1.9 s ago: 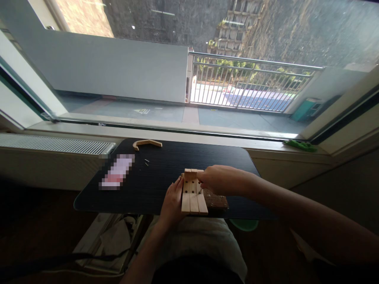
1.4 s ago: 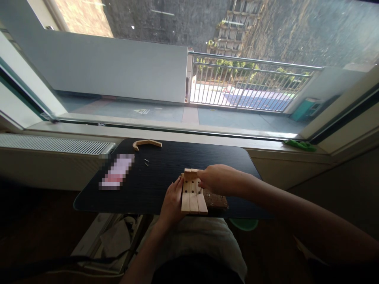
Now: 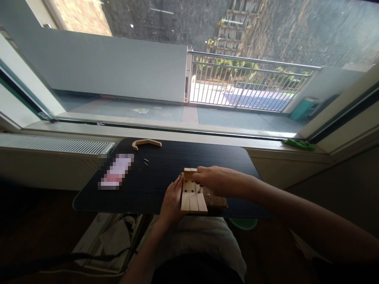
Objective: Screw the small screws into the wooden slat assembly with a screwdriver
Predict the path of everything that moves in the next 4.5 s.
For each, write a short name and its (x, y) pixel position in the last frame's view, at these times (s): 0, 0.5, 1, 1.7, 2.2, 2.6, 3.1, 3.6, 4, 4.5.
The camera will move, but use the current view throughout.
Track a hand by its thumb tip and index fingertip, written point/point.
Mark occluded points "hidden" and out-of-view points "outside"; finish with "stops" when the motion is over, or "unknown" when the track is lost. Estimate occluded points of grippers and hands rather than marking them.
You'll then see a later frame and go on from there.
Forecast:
right hand: (207, 184)/(194, 183) (202, 181)/(195, 181) (200, 181)/(199, 180) (198, 180)/(200, 173) (205, 182)/(196, 182) (209, 184)/(195, 185) (207, 184)/(194, 180) (203, 183)/(194, 182) (201, 181)/(200, 182) (195, 180)/(198, 178)

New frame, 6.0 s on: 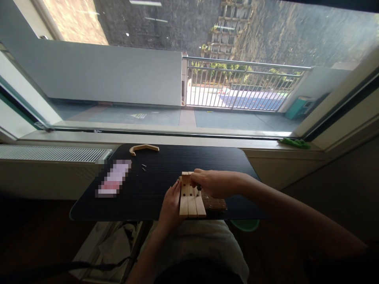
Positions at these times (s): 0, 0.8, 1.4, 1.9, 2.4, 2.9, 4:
right hand: (204, 188)/(192, 190) (202, 187)/(191, 188) (198, 186)/(199, 190) (197, 186)/(194, 185) (207, 186)/(195, 187) (204, 189)/(195, 187) (196, 185)/(200, 182)

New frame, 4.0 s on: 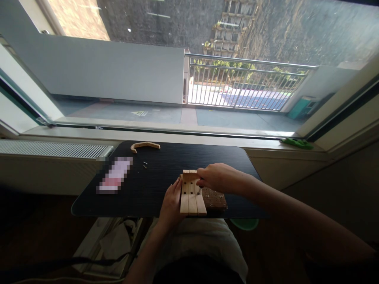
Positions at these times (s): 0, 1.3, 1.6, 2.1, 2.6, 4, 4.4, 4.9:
right hand: (197, 183)/(201, 181) (203, 186)/(197, 192) (206, 186)/(200, 193) (202, 185)/(201, 191) (199, 185)/(202, 189) (208, 186)/(199, 193) (205, 185)/(202, 192) (201, 186)/(202, 187)

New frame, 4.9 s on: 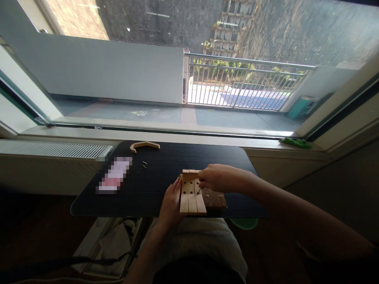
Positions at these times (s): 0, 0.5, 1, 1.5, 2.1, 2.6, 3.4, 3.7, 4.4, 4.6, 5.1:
right hand: (200, 185)/(202, 186) (195, 186)/(202, 183) (198, 183)/(200, 179) (206, 182)/(195, 182) (198, 186)/(199, 181) (196, 185)/(200, 179) (196, 181)/(199, 175) (202, 185)/(198, 180) (199, 186)/(195, 185) (198, 186)/(197, 184) (193, 182)/(202, 182)

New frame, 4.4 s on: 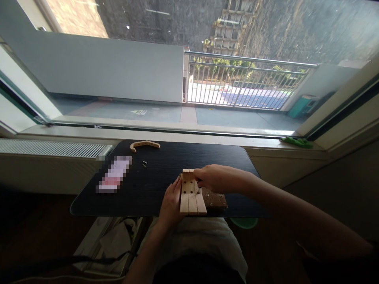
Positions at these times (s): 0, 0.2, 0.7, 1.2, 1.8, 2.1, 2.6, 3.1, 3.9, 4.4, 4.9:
small black-handled screwdriver: (200, 184) (200, 184) (201, 185) (202, 185) (203, 179) (203, 179) (203, 178) (203, 180) (211, 178) (209, 180) (200, 181)
right hand: (199, 186)/(196, 184) (198, 185)/(197, 183) (193, 182)/(202, 181) (194, 175)/(205, 181) (202, 180)/(202, 180) (201, 182)/(202, 182) (201, 179)/(202, 179) (202, 177)/(203, 178) (213, 176)/(213, 179) (208, 178)/(209, 181) (195, 176)/(196, 178)

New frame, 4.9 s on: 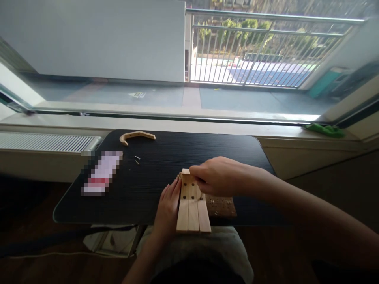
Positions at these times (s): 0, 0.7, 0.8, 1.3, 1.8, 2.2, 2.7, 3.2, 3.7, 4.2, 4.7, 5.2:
small black-handled screwdriver: (201, 188) (201, 185) (200, 186) (201, 190) (202, 199) (205, 197) (205, 197) (208, 191) (204, 193) stops
left hand: (181, 200)/(181, 179) (186, 204)/(182, 178) (185, 203)/(182, 178) (185, 201)/(182, 178) (185, 201)/(182, 178) (186, 202)/(182, 178) (185, 201)/(183, 178) (185, 202)/(183, 178) (186, 202)/(183, 178) (186, 202)/(183, 178) (186, 202)/(184, 178) (189, 206)/(184, 177)
right hand: (196, 181)/(197, 182) (202, 189)/(200, 191) (199, 188)/(199, 191) (203, 194)/(200, 195) (205, 208)/(204, 205) (210, 209)/(208, 203) (207, 205)/(207, 198) (208, 198)/(211, 188) (207, 195)/(200, 185) (210, 196)/(211, 198) (212, 195)/(214, 198) (209, 196)/(213, 199)

